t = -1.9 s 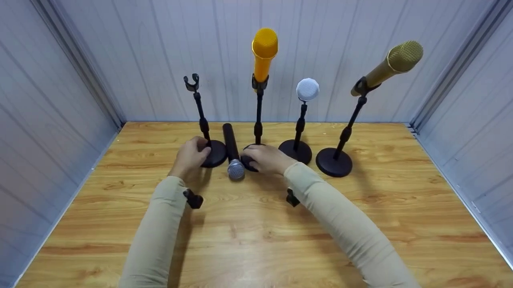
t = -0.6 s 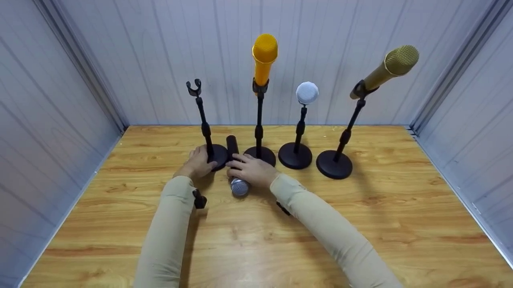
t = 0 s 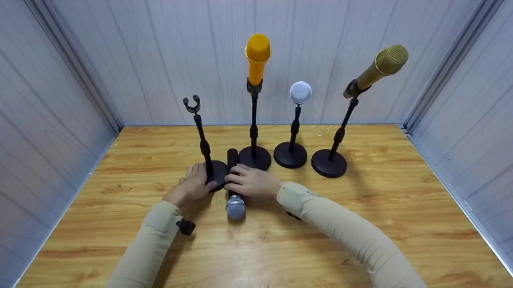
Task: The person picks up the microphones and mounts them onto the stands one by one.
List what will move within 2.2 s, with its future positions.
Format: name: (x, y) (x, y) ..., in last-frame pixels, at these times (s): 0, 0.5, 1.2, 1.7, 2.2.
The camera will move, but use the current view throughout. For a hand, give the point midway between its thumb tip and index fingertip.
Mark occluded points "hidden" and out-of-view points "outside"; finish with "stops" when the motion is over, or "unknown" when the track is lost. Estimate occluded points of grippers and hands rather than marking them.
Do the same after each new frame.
black microphone with silver mesh head: (234, 187) (229, 187) (226, 175) (253, 147) (288, 129)
black microphone stand with round base: (204, 147) (205, 151) (208, 153) (228, 162) (253, 164)
left hand: (209, 169) (211, 151) (217, 168) (236, 179) (259, 184)
right hand: (228, 184) (223, 184) (225, 175) (245, 152) (270, 130)

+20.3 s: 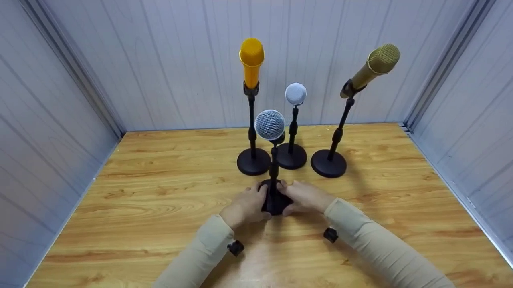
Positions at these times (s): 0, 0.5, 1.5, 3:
black microphone with silver mesh head: (273, 130) (237, 128) (196, 108) (196, 105)
black microphone stand with round base: (274, 170) (245, 168) (210, 149) (210, 145)
left hand: (267, 198) (242, 196) (211, 176) (211, 174)
right hand: (275, 199) (250, 196) (223, 172) (224, 174)

